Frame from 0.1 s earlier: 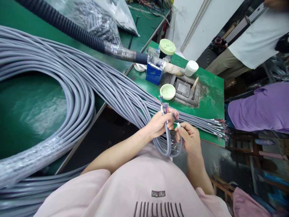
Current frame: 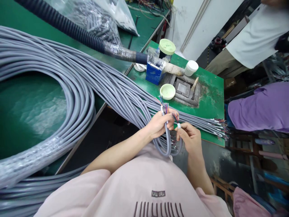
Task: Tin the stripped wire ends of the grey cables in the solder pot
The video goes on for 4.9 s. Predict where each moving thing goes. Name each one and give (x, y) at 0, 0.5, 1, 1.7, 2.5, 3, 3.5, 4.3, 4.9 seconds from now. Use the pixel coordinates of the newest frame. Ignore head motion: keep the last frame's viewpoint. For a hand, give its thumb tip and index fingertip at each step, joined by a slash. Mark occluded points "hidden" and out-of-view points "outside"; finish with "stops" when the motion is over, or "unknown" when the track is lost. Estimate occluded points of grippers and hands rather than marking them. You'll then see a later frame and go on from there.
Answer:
grey cable with stripped wire ends: (179, 127) (177, 129) (185, 128) (179, 90) (187, 85) (194, 92) (195, 91) (201, 110) (196, 112)
pair of grey cables with stripped ends: (166, 122) (165, 122) (167, 121) (157, 122) (155, 117) (154, 116) (155, 115) (162, 118) (164, 120)
left hand: (179, 115)/(176, 117) (179, 116)/(179, 120) (181, 120)/(179, 120) (174, 121)/(175, 118) (171, 117)/(172, 116) (170, 117)/(171, 114) (171, 116)/(171, 114) (173, 115)/(175, 115) (176, 117)/(178, 118)
right hand: (178, 129)/(176, 131) (175, 133)/(174, 134) (178, 127)/(182, 117) (173, 90)/(173, 93) (180, 85)/(181, 87) (187, 88)/(188, 89) (189, 85)/(192, 90) (185, 106)/(186, 107) (183, 108)/(181, 110)

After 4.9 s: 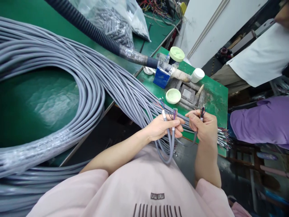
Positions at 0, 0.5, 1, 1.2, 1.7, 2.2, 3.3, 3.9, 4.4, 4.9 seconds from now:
grey cable with stripped wire ends: (202, 119) (199, 119) (197, 122) (195, 128) (201, 141) (197, 135) hidden hidden hidden hidden
pair of grey cables with stripped ends: (169, 124) (173, 128) (176, 128) (177, 133) (186, 147) (187, 143) (186, 158) hidden hidden hidden
smartphone: hidden hidden hidden hidden hidden hidden hidden hidden (130, 129) (146, 130)
left hand: (182, 122)/(183, 123) (186, 128)/(186, 130) (190, 131)/(186, 135) (193, 136)/(187, 138) (195, 154)/(189, 155) (191, 129)/(183, 128) unknown
right hand: (189, 114)/(186, 116) (187, 115)/(184, 116) (182, 121)/(181, 119) (182, 127)/(182, 127) (188, 136)/(187, 136) (184, 132)/(185, 137) (195, 159)/(192, 159) (211, 162)/(208, 160) (218, 151)/(216, 148) (192, 143)/(190, 141)

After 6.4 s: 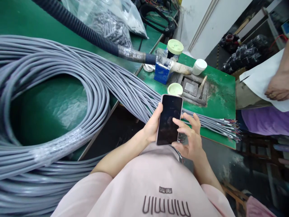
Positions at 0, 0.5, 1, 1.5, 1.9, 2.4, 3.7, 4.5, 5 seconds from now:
smartphone: (170, 120) (169, 119) (171, 120) (171, 120) (177, 117) (189, 121) (203, 121) (208, 124) (216, 123)
left hand: (160, 104)/(181, 114) (160, 103)/(182, 113) (162, 103)/(183, 112) (161, 103)/(185, 114) (167, 99)/(190, 110) (181, 101)/(204, 116) (197, 100)/(218, 117) (204, 102)/(224, 121) (212, 102)/(232, 120)
right hand: (172, 144)/(177, 132) (170, 147)/(173, 138) (167, 148)/(171, 139) (175, 143)/(179, 138) (197, 144)/(197, 140) (204, 145)/(203, 142) (207, 158)/(210, 154) (203, 160)/(205, 156) (209, 174)/(210, 169)

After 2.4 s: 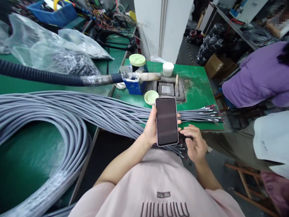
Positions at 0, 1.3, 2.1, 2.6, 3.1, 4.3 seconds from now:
smartphone: (167, 122) (179, 117) (184, 117) (191, 115) (209, 106) hidden
left hand: (154, 106)/(178, 112) (167, 100)/(189, 109) (174, 100)/(196, 110) (180, 97)/(202, 107) (202, 89)/(220, 99) (179, 129)/(180, 126)
right hand: (187, 139)/(184, 136) (191, 150)/(192, 145) (187, 153)/(188, 148) (197, 163)/(197, 159) (177, 156)/(175, 156) (182, 144)/(181, 147)

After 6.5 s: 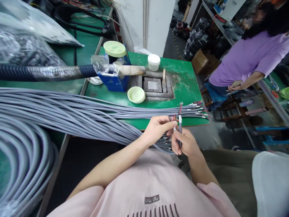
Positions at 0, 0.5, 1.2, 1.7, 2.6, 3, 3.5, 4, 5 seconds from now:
grey cable with stripped wire ends: (180, 120) (180, 119) (184, 119) (180, 122) (171, 126) (170, 125) (169, 124) (171, 121) (148, 90)
grey cable with stripped wire ends: (175, 129) (175, 128) (169, 122) (169, 123) (164, 127) (163, 127) (161, 124) (161, 123) (142, 121)
left hand: (178, 123)/(174, 129) (178, 121)/(173, 127) (169, 114)/(169, 116) (168, 113)/(172, 115) (170, 117)/(168, 123) (168, 116)/(169, 117) (165, 112)/(165, 115) (164, 113)/(163, 115) (139, 118)/(139, 114)
right hand: (174, 131)/(170, 137) (174, 130)/(170, 135) (177, 127)/(173, 126) (174, 130)/(170, 130) (170, 133)/(167, 132) (168, 133)/(166, 132) (168, 133)/(166, 132) (170, 127)/(168, 114) (140, 92)/(137, 94)

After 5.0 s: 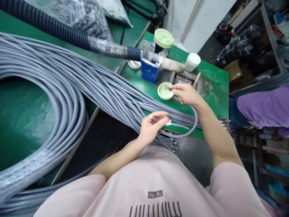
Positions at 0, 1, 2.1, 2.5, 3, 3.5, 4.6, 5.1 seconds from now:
grey cable with stripped wire ends: (181, 92) (195, 90) (188, 127) (188, 127) (188, 127) (188, 127) hidden hidden
grey cable with stripped wire ends: (168, 123) (169, 119) (181, 129) (182, 130) (182, 129) (183, 130) (185, 128) (185, 126)
left hand: (168, 119)/(167, 114) (169, 117)/(168, 112) (188, 121)/(186, 122) (189, 121)/(184, 125) (189, 121)/(183, 126) (189, 121)/(184, 125) (184, 118)/(181, 121) (182, 117)/(178, 118)
right hand: (173, 91)/(168, 92) (189, 88)/(187, 86) (187, 129)/(181, 126) (187, 129)/(181, 131) (187, 129)/(181, 130) (187, 128)/(182, 131) (185, 133)/(189, 118) (185, 132)/(188, 118)

